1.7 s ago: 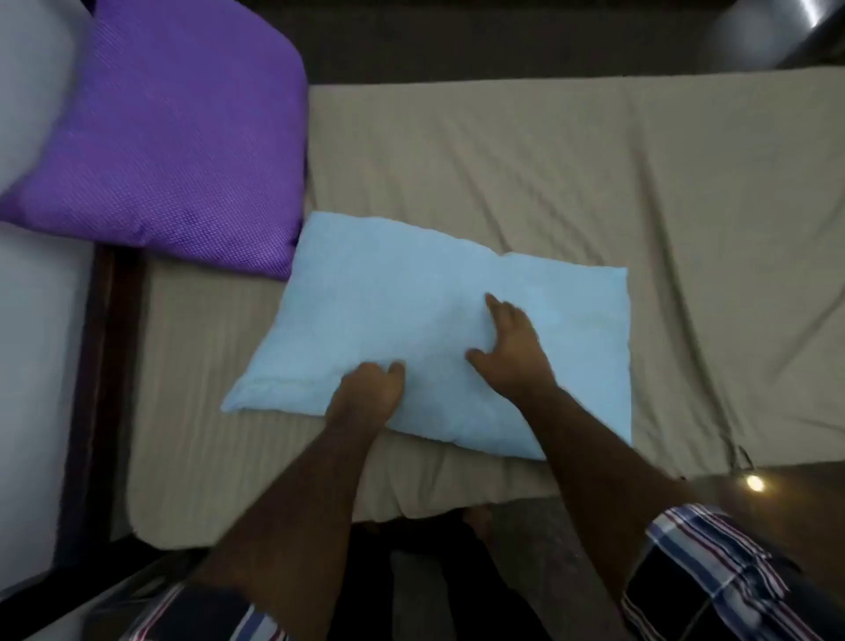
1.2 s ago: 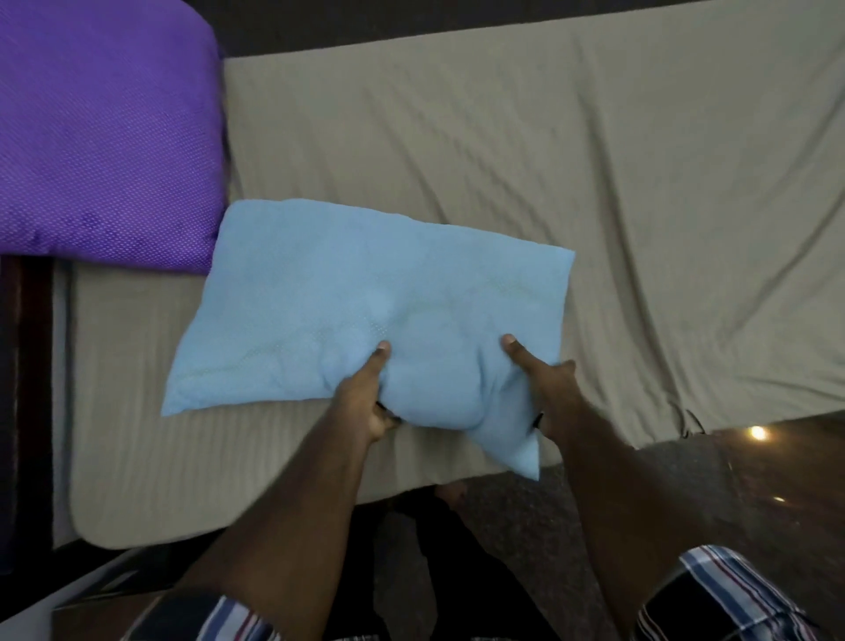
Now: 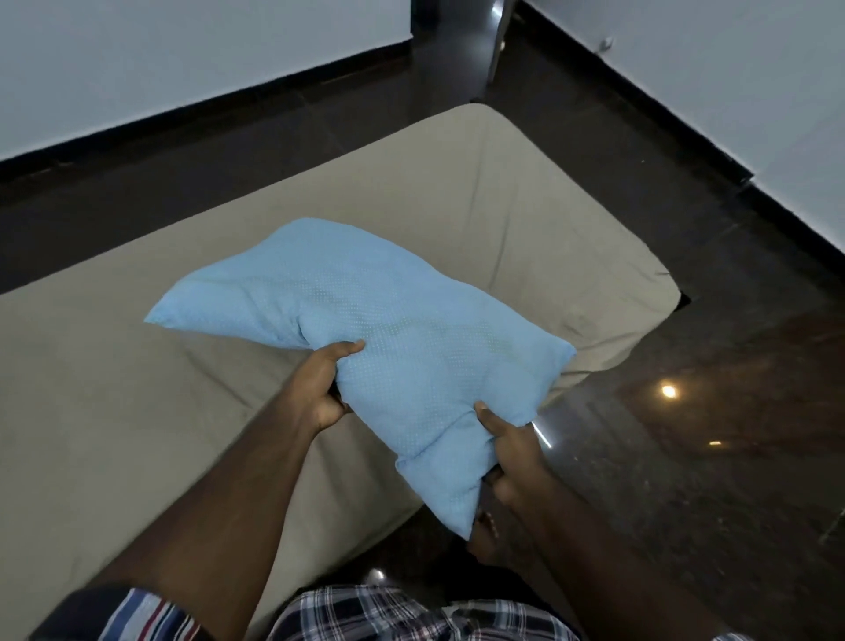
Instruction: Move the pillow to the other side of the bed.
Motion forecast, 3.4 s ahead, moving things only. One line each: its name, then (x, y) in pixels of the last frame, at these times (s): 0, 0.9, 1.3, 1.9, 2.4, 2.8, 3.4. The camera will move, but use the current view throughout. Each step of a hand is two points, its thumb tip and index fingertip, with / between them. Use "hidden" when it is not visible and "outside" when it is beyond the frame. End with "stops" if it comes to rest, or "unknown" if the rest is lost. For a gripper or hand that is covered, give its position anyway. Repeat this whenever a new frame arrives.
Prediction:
light blue pillow: (389, 337) (536, 255) (514, 263) (539, 243) stops
left hand: (370, 347)/(371, 344) (573, 210)/(533, 205) (597, 266)/(572, 238) (512, 294)/(476, 269) (301, 505)/(240, 491) (62, 603)/outside outside
right hand: (470, 408)/(479, 397) (627, 289)/(641, 289) (619, 264)/(622, 239) (535, 283)/(519, 243) (339, 486)/(309, 428) (107, 584)/(90, 515) outside

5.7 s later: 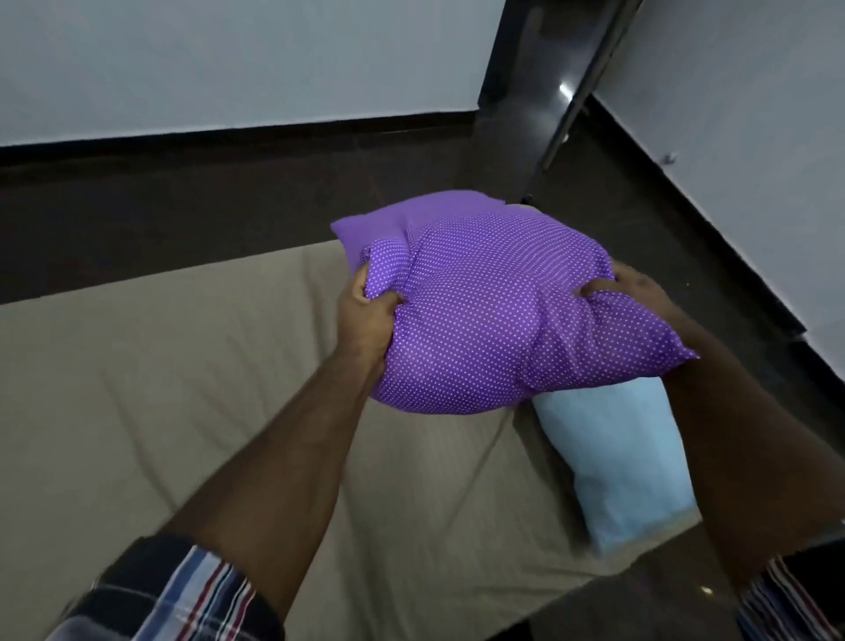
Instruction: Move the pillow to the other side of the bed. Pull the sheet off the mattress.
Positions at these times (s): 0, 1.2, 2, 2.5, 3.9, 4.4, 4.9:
left hand: (400, 281)/(386, 261) (433, 411)/(392, 393) outside outside outside outside outside/(358, 634)
right hand: (571, 287)/(581, 266) (477, 409)/(464, 363) outside outside outside outside outside

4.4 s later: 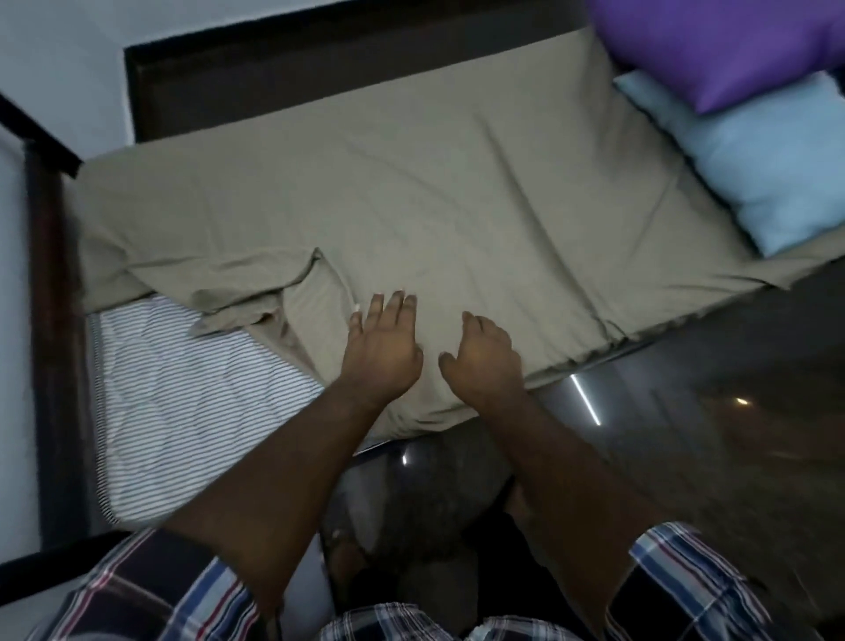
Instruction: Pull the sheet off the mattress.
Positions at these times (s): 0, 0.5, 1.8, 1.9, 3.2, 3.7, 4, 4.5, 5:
left hand: (415, 341)/(406, 292) (648, 249)/(646, 205) outside outside outside outside outside outside outside
right hand: (443, 354)/(468, 315) (683, 264)/(704, 234) unknown

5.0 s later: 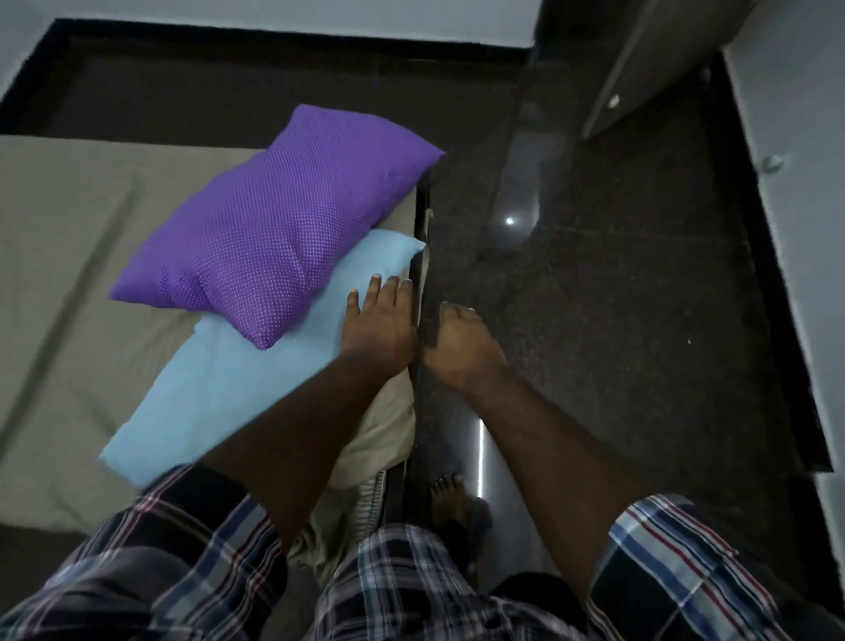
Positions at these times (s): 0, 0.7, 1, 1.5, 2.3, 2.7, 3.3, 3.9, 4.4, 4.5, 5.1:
left hand: (416, 323)/(403, 276) (302, 182)/(266, 162) (270, 186)/(266, 201) (268, 211)/(255, 231) (411, 177)/(397, 186) (390, 149)/(390, 156) (308, 188)/(317, 201) (308, 86)/(271, 90) outside outside outside
right hand: (427, 345)/(449, 309) (344, 177)/(363, 194) (282, 193)/(300, 192) (279, 191)/(276, 187) (410, 155)/(399, 158) (406, 171)/(394, 171) (345, 153)/(324, 154) (317, 68)/(294, 71) outside outside outside

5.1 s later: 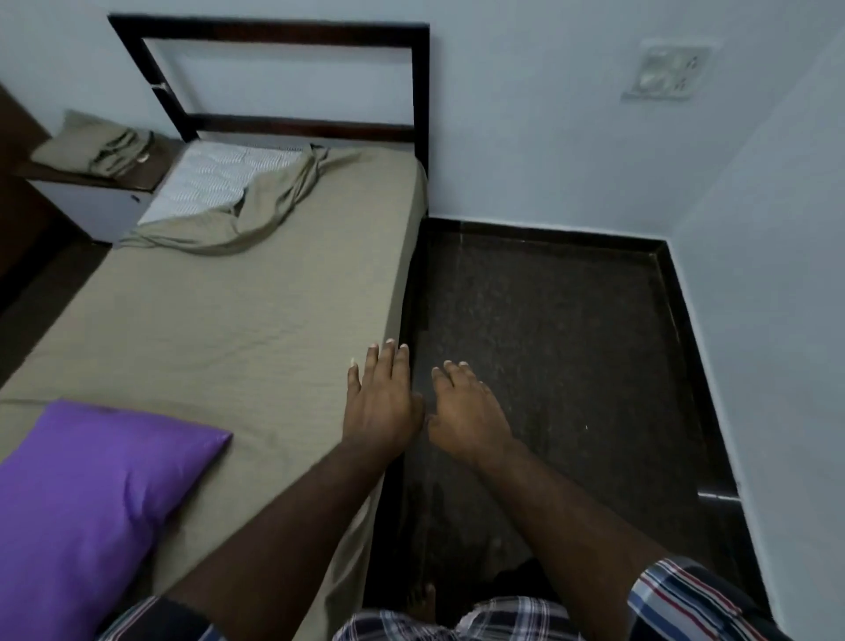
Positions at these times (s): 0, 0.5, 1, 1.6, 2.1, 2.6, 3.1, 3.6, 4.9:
left hand: (414, 390)/(398, 340) (462, 187)/(444, 158) (435, 120)/(422, 125) (421, 160)/(410, 166) (416, 157)/(412, 164) (343, 108)/(346, 120) (346, 208)/(342, 223) (377, 336)/(391, 338) (236, 441)/(234, 443)
right hand: (428, 407)/(438, 362) (472, 200)/(471, 176) (448, 143)/(449, 135) (431, 153)/(432, 156) (429, 160)/(429, 162) (371, 115)/(370, 120) (366, 192)/(367, 199) (377, 303)/(396, 308) (223, 421)/(228, 419)

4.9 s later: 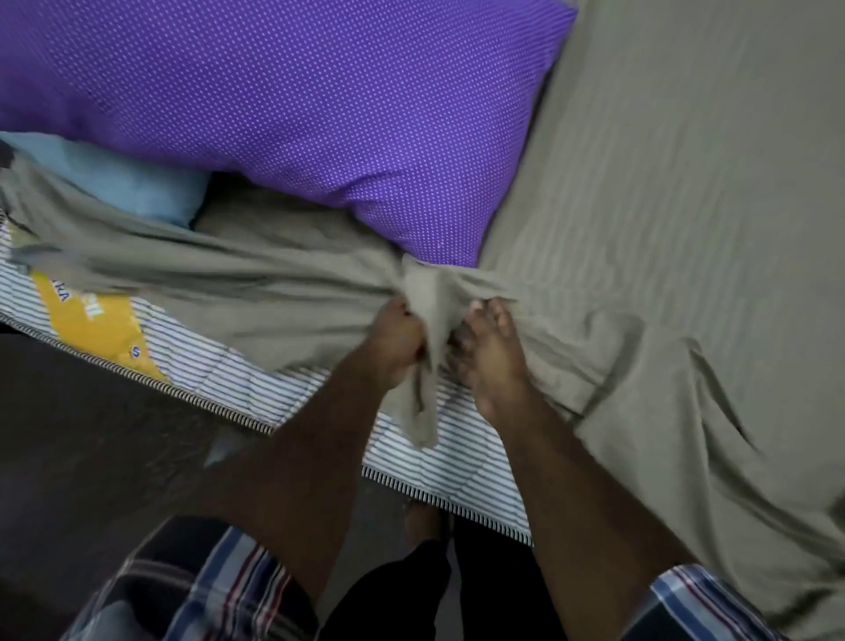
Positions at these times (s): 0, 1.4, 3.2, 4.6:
left hand: (434, 321)/(440, 308) (231, 229)/(228, 190) (460, 183)/(494, 172) (23, 235)/outside
right hand: (468, 302)/(481, 296) (284, 209)/(296, 195) (594, 286)/(582, 264) (72, 176)/(122, 176)

